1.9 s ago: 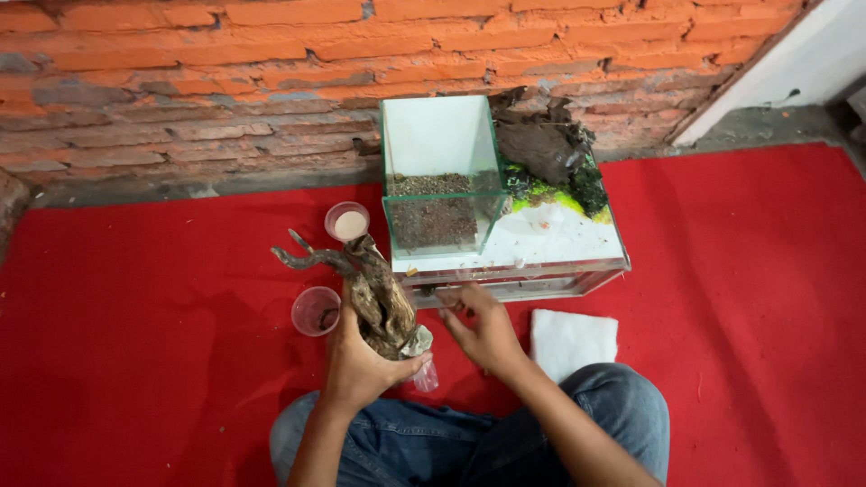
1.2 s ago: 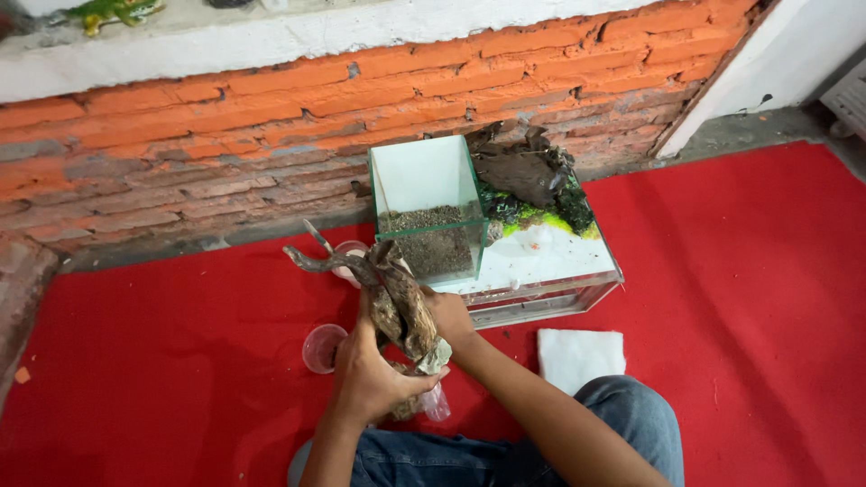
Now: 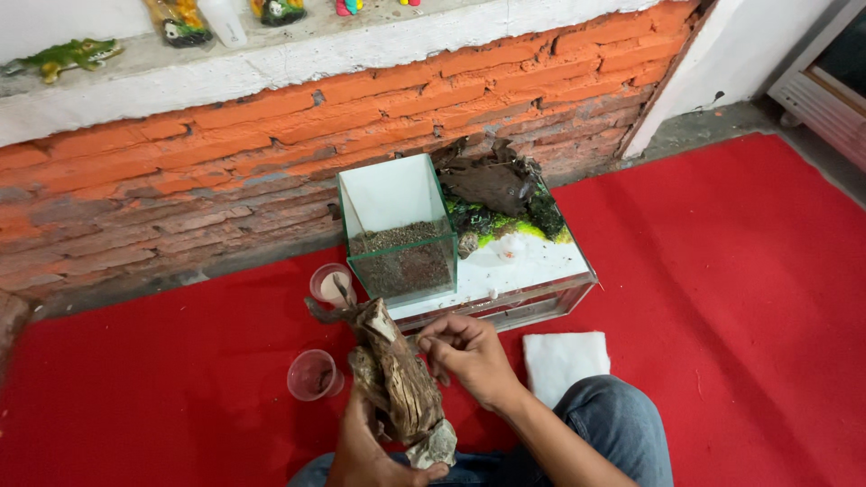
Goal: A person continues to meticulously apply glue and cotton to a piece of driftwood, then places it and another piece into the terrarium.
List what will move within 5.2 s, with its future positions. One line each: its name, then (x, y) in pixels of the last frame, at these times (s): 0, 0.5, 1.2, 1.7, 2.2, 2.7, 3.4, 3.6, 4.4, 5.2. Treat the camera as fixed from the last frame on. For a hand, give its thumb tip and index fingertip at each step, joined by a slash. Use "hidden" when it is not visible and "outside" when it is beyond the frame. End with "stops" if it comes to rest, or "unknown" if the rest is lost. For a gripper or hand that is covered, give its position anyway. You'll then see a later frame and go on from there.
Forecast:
gnarled branching driftwood: (394, 375) (375, 376) (414, 369) (376, 360) (415, 388) (426, 382) (440, 396) stops
small pale rough stone: (433, 446) (421, 417) (456, 401) (435, 393) (459, 408) (466, 403) (478, 396) stops
tiny tan wad of cotton: (417, 338) (453, 339) (494, 341) (482, 354) (484, 348) (485, 344) (446, 349) (438, 352) (432, 351) (432, 345)
left hand: (443, 461)/(394, 359) (432, 429)/(367, 368) (466, 410)/(385, 361) (450, 406)/(375, 351) (470, 409)/(405, 390) (473, 397)/(408, 391) (423, 377)/(424, 366) (430, 359)/(432, 348) (425, 355)/(429, 348) (424, 350)/(426, 342)
right hand: (423, 343)/(422, 345) (439, 334)/(444, 338) (499, 340)/(499, 343) (485, 347)/(487, 356) (498, 355)/(490, 346) (488, 351)/(481, 336) (450, 349)/(447, 347) (445, 352)/(442, 350) (438, 346)/(433, 346) (433, 349)/(431, 342)

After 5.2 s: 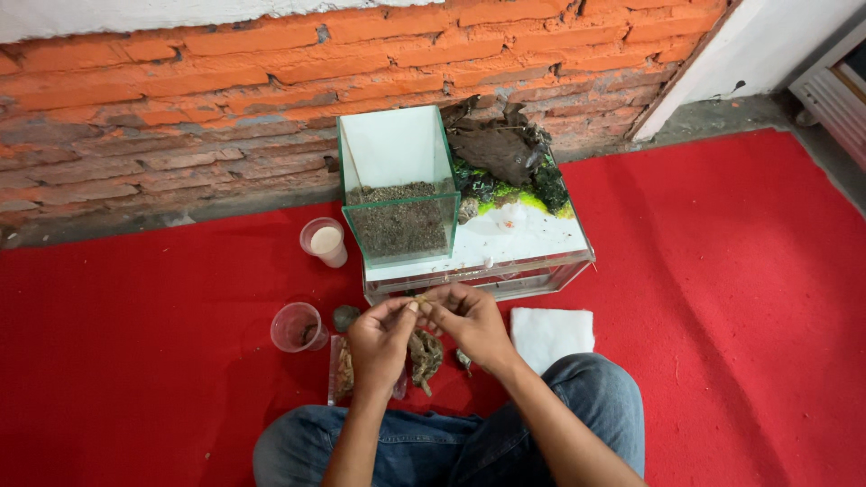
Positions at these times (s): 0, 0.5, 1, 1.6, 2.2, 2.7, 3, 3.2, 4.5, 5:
gnarled branching driftwood: (425, 354) (425, 354) (425, 354) (413, 341) (414, 340) (391, 350) (380, 316) (380, 297) (378, 298) (373, 287)
small pale rough stone: (463, 358) (463, 358) (463, 358) (463, 358) (467, 338) (470, 322) (463, 310) (454, 303) (440, 307) (444, 314)
left hand: (413, 308)/(415, 300) (417, 306)/(421, 302) (419, 305)/(422, 301) (420, 340)/(416, 351) (422, 342)/(411, 349) (412, 360)/(415, 355) (414, 326)/(401, 326) (396, 301)/(401, 300) (409, 305)/(401, 310) (403, 302)/(377, 293)
right hand: (421, 307)/(420, 300) (424, 299)/(423, 300) (420, 298)/(421, 301) (452, 333)/(451, 337) (468, 354)/(467, 354) (472, 334)/(472, 336) (483, 317)/(485, 321) (479, 312)/(483, 321) (457, 315)/(461, 324) (463, 311)/(461, 314)

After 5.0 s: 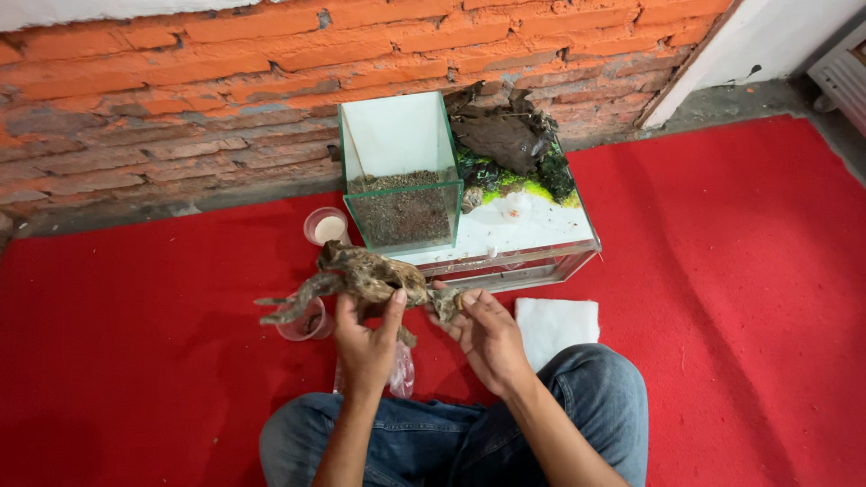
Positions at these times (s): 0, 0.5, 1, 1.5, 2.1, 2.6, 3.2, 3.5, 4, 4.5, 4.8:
small pale rough stone: (445, 303) (438, 310) (432, 312) (431, 312) (435, 310) (432, 309) (437, 315) (428, 318) (427, 326) (423, 332) (422, 333)
left hand: (404, 290)/(378, 282) (419, 298)/(387, 290) (415, 295)/(389, 294) (422, 297)/(389, 303) (416, 299)/(388, 296) (414, 297)/(386, 295) (433, 311)/(385, 282) (443, 326)/(387, 281) (435, 336)/(401, 292) (427, 351)/(396, 299) (432, 353)/(396, 297)
right hand: (464, 300)/(463, 303) (455, 288)/(450, 293) (447, 293)/(442, 296) (444, 292)/(441, 296) (447, 288)/(446, 292) (446, 290)/(443, 296) (444, 292)/(445, 299) (441, 296)/(441, 304) (437, 305)/(435, 313) (439, 310)/(437, 309) (434, 318)/(435, 316)

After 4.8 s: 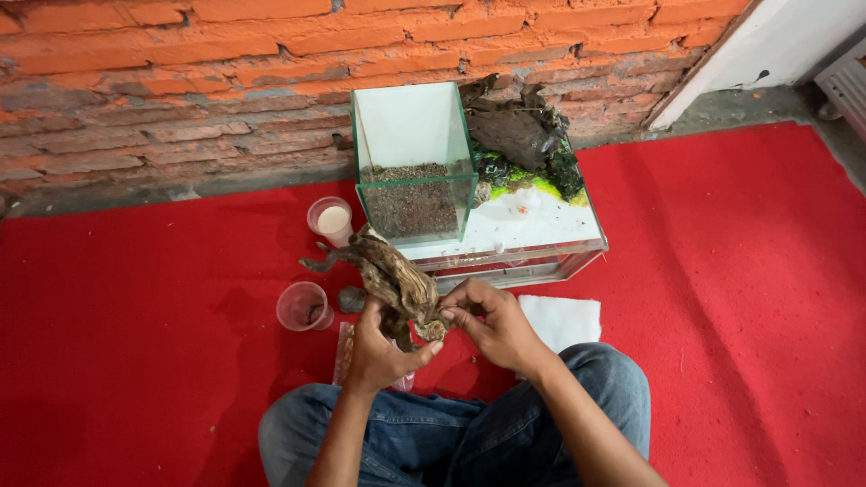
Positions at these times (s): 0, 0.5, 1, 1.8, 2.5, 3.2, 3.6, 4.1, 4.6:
right hand: (444, 312)/(446, 310) (445, 310)/(443, 307) (446, 319)/(444, 317) (450, 328)/(434, 323) (447, 338)/(439, 315) (447, 343)/(443, 308) (443, 338)/(442, 315) (444, 335)/(435, 318) (447, 320)/(453, 316)

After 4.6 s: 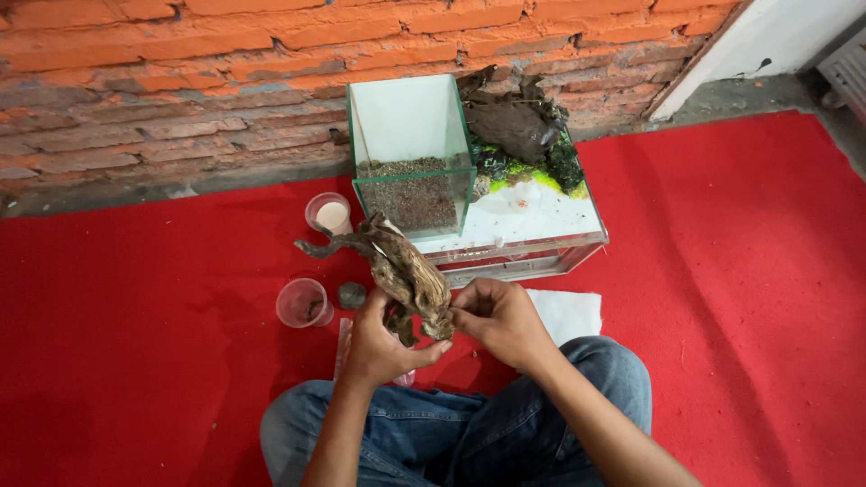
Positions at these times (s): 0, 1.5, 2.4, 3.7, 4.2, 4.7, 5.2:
gnarled branching driftwood: (405, 271) (392, 273) (397, 273) (409, 270) (394, 263) (384, 269) (390, 271)
left hand: (444, 352)/(411, 299) (438, 333)/(405, 281) (442, 341)/(414, 288) (441, 332)/(422, 291) (426, 328)/(396, 285) (430, 323)/(398, 278) (432, 328)/(403, 283)
right hand: (446, 317)/(452, 313) (436, 350)/(441, 306) (436, 344)/(446, 315) (457, 316)/(456, 317) (450, 303)/(450, 303) (416, 331)/(439, 307) (436, 307)/(435, 304)

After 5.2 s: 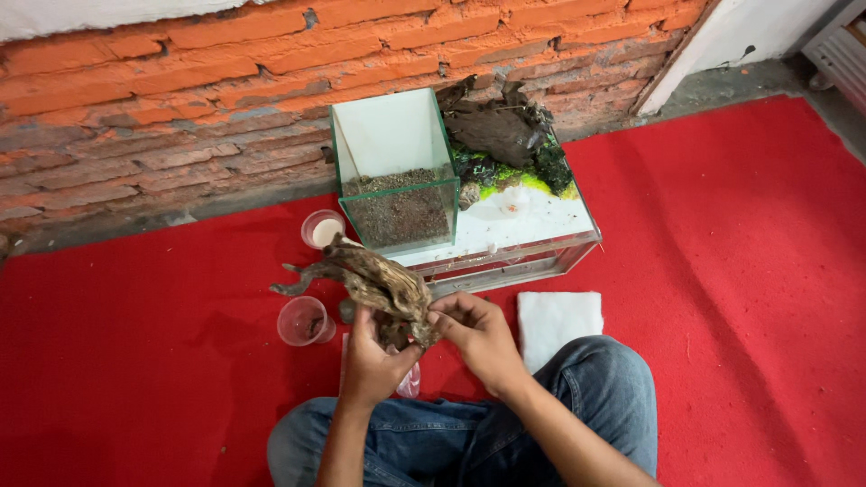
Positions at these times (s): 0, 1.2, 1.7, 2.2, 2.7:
right hand: (430, 317)/(429, 314) (474, 303)/(482, 302) (450, 339)/(449, 327) (438, 344)/(433, 315) (431, 345)/(440, 312)

